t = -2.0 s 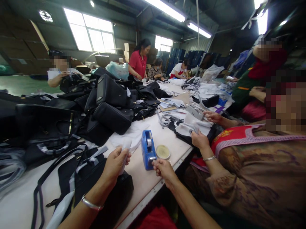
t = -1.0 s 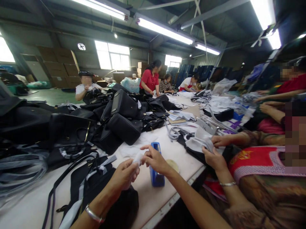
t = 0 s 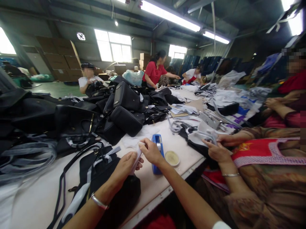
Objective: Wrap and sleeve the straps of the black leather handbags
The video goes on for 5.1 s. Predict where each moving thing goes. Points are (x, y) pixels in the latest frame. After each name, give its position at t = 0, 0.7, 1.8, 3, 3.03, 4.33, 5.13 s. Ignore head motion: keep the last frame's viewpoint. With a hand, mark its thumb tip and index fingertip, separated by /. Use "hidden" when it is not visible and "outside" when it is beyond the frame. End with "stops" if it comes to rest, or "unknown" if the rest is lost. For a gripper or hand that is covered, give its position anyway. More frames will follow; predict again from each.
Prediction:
black leather handbag with straps: (105, 190) (106, 185) (107, 188) (103, 187) (102, 187) (100, 202) (97, 200)
white handle wrapping paper: (137, 156) (132, 157) (134, 154) (138, 157) (137, 157) (135, 168) (122, 170)
left hand: (138, 152)/(142, 159) (135, 156)/(139, 159) (135, 155)/(137, 159) (138, 158)/(140, 163) (138, 158)/(140, 163) (129, 162)/(135, 165) (89, 172)/(90, 177)
right hand: (141, 144)/(140, 145) (137, 158)/(135, 153) (162, 157)/(163, 162) (140, 158)/(134, 159) (140, 158)/(134, 158) (140, 160)/(130, 157) (135, 186)/(131, 175)

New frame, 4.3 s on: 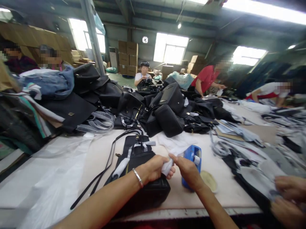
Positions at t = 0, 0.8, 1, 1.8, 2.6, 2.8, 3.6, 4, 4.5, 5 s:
black leather handbag with straps: (141, 178) (140, 175) (139, 172) (138, 175) (146, 175) stops
white handle wrapping paper: (167, 167) (155, 161) (155, 161) (157, 155) stops
clear plastic strap sleeve: hidden hidden hidden hidden hidden hidden hidden hidden (49, 193) (57, 202)
left hand: (170, 160)/(175, 166) (139, 150)/(138, 154) unknown
right hand: (178, 163)/(169, 155) (170, 184)/(167, 172) (159, 197)/(165, 175) (173, 185)/(174, 172) (163, 154)/(165, 149) (110, 147)/(117, 150) (52, 175)/(57, 174) (76, 170)/(80, 170) (73, 160)/(78, 155) (54, 189)/(67, 190)

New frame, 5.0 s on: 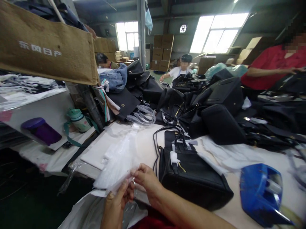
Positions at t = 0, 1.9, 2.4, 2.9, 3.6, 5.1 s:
clear plastic strap sleeve: (132, 180) hidden hidden (155, 152) (136, 148) (128, 155)
right hand: (132, 169)/(137, 172) outside outside/(289, 219) (266, 167)/(267, 175) (140, 149)/(142, 151) (152, 147)/(146, 147)

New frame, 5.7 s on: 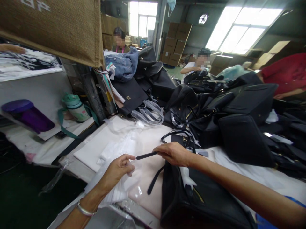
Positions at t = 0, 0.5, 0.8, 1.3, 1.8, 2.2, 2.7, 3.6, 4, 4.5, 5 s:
black leather handbag with straps: (203, 200) (202, 200) (203, 202) (206, 201) (206, 198) (206, 197) (205, 196) (203, 186) stops
clear plastic strap sleeve: (132, 162) (135, 162) (136, 164) (149, 170) (154, 162) (155, 157) (141, 158) (146, 162) stops
clear plastic strap sleeve: hidden hidden hidden hidden hidden hidden hidden hidden (119, 176) (136, 162) (140, 165)
left hand: (135, 166)/(135, 160) (135, 164)/(135, 159) (136, 165)/(136, 160) (145, 166)/(145, 169) (150, 158)/(149, 162) (152, 153)/(151, 157) (158, 148)/(158, 152) (127, 176)/(124, 181) (126, 169)/(123, 176) (139, 168)/(142, 156) (140, 167)/(138, 173)
right hand: (162, 155)/(154, 152) (163, 158)/(155, 154) (163, 160)/(155, 157) (161, 164)/(153, 158) (161, 159)/(159, 156) (159, 156)/(158, 154) (161, 155)/(157, 152) (134, 196)/(140, 187) (130, 184)/(126, 176) (141, 163)/(143, 164) (145, 168)/(149, 166)

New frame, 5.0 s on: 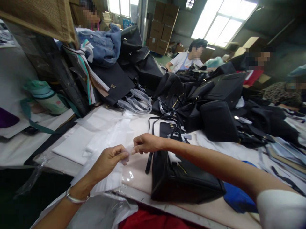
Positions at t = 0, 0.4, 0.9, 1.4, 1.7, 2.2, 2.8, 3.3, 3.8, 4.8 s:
black leather handbag with straps: (185, 174) (185, 175) (184, 168) (185, 170) (186, 170) (188, 171) (189, 171) (188, 171) (188, 163) (190, 157)
clear plastic strap sleeve: (130, 151) (127, 152) (124, 149) (124, 148) (125, 148) (129, 150) (134, 151) (140, 150) (135, 141) (138, 137)
left hand: (129, 153)/(127, 159) (128, 149)/(128, 156) (126, 149)/(125, 152) (126, 149)/(123, 152) (126, 149)/(124, 152) (128, 146)/(129, 152) (134, 148)/(131, 157) (140, 147)/(139, 155) (147, 137)/(146, 143) (154, 131)/(154, 134)
right hand: (135, 153)/(138, 151) (151, 152)/(150, 152) (154, 138)/(154, 138) (152, 138)/(151, 136) (151, 138)/(150, 137) (151, 141)/(149, 138) (149, 147)/(148, 144) (150, 147)/(149, 146) (157, 137)/(156, 136) (155, 136)/(152, 131)

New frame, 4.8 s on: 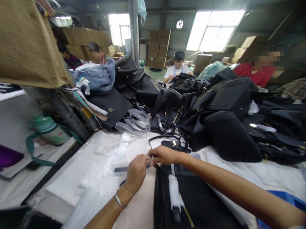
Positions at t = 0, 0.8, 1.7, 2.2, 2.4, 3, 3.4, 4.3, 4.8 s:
black leather handbag with straps: (194, 200) outside outside outside outside outside outside outside outside
clear plastic strap sleeve: (131, 168) outside hidden outside outside outside outside outside outside
left hand: (149, 160)/(151, 162) outside unknown
right hand: (152, 165)/(148, 158) (153, 214)/(154, 202) outside outside outside outside outside/(150, 223) outside (161, 228)/(152, 209)

